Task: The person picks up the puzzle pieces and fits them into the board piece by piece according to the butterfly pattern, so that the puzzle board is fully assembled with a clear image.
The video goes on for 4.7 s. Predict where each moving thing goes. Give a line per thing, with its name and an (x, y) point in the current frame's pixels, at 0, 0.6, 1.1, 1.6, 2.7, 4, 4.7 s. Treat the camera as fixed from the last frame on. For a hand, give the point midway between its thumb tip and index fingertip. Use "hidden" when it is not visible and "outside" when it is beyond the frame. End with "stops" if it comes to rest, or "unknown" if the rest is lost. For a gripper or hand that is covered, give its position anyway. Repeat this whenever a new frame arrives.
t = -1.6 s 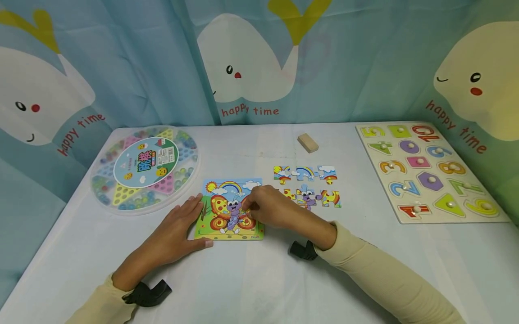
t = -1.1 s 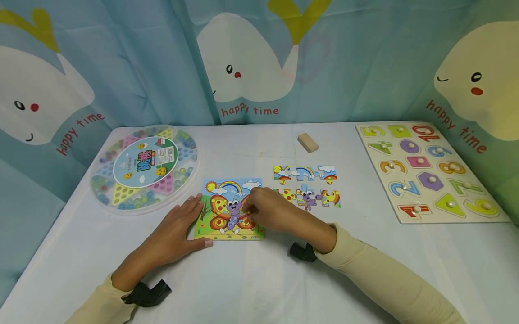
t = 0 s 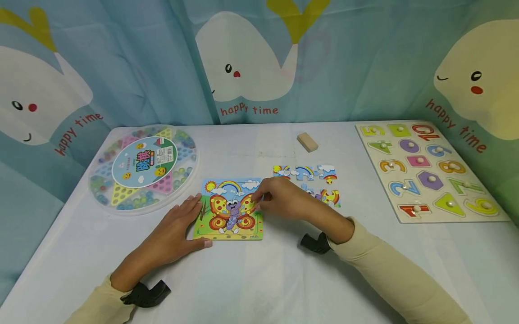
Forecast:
green grass and wing puzzle piece: (284, 195) (284, 195) (280, 196) (282, 195) (279, 199) (247, 206) (227, 205)
right hand: (264, 205) (282, 197) (291, 192) (289, 195) (286, 194) (251, 195) (232, 200)

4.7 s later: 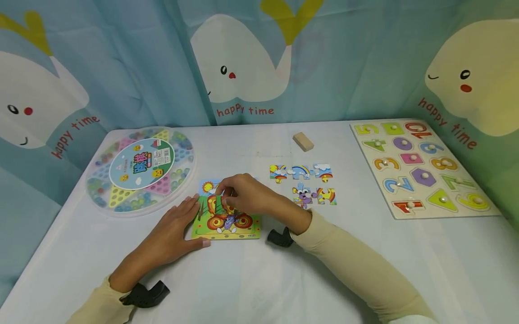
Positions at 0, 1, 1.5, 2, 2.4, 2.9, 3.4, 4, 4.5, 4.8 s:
green grass and wing puzzle piece: (225, 204) (208, 206) stops
right hand: (229, 200) (216, 202) (215, 202) (214, 201) (213, 202) (215, 201) (217, 198) (231, 189) (243, 187) (253, 185)

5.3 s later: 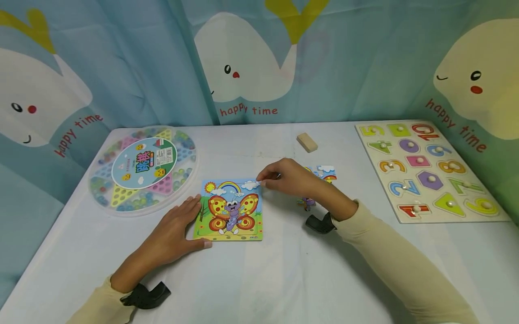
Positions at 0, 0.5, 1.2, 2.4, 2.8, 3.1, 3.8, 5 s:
purple butterfly face puzzle piece: (308, 204) (308, 204) (308, 204) (306, 196) (305, 196) (309, 195) (306, 199) (287, 193)
right hand: (272, 183) (289, 185) (307, 189) (312, 194) (312, 191) (315, 188) (313, 190) (295, 184)

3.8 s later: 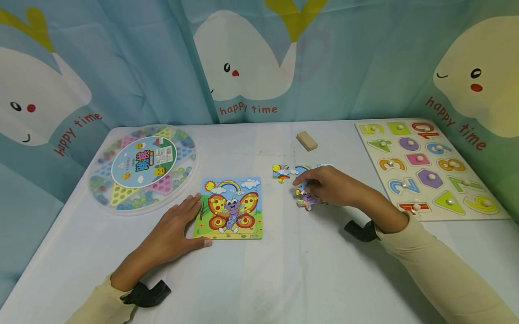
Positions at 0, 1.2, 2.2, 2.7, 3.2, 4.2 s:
purple butterfly face puzzle piece: (306, 197) (287, 191) (249, 200) (237, 199) (232, 204) (230, 204)
right hand: (313, 188) (295, 182) (258, 190) (244, 192) (238, 195) (236, 197)

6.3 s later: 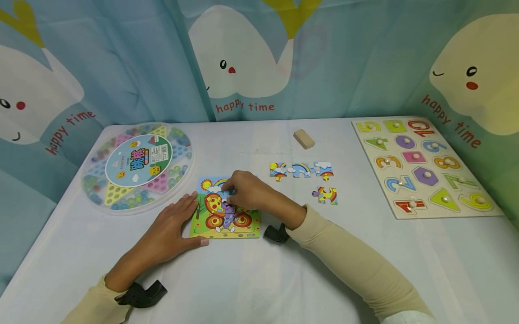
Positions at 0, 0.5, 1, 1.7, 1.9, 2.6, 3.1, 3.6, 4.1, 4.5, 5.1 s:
right hand: (234, 196) (234, 197) (237, 193) (251, 190) (258, 189) (281, 190) (301, 195) (318, 193) (335, 192) stops

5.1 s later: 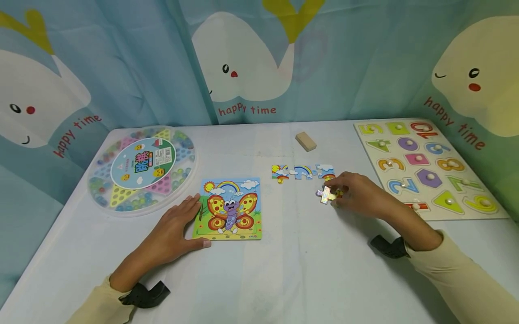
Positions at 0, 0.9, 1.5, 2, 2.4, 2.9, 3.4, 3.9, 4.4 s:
yellow wing puzzle piece with purple tab: (329, 193) (326, 197) (311, 191) (296, 190) (282, 190) (270, 193) (259, 196) (248, 202) (244, 203)
right hand: (339, 195) (336, 193) (322, 188) (308, 187) (293, 186) (281, 190) (269, 193) (258, 197) (252, 200)

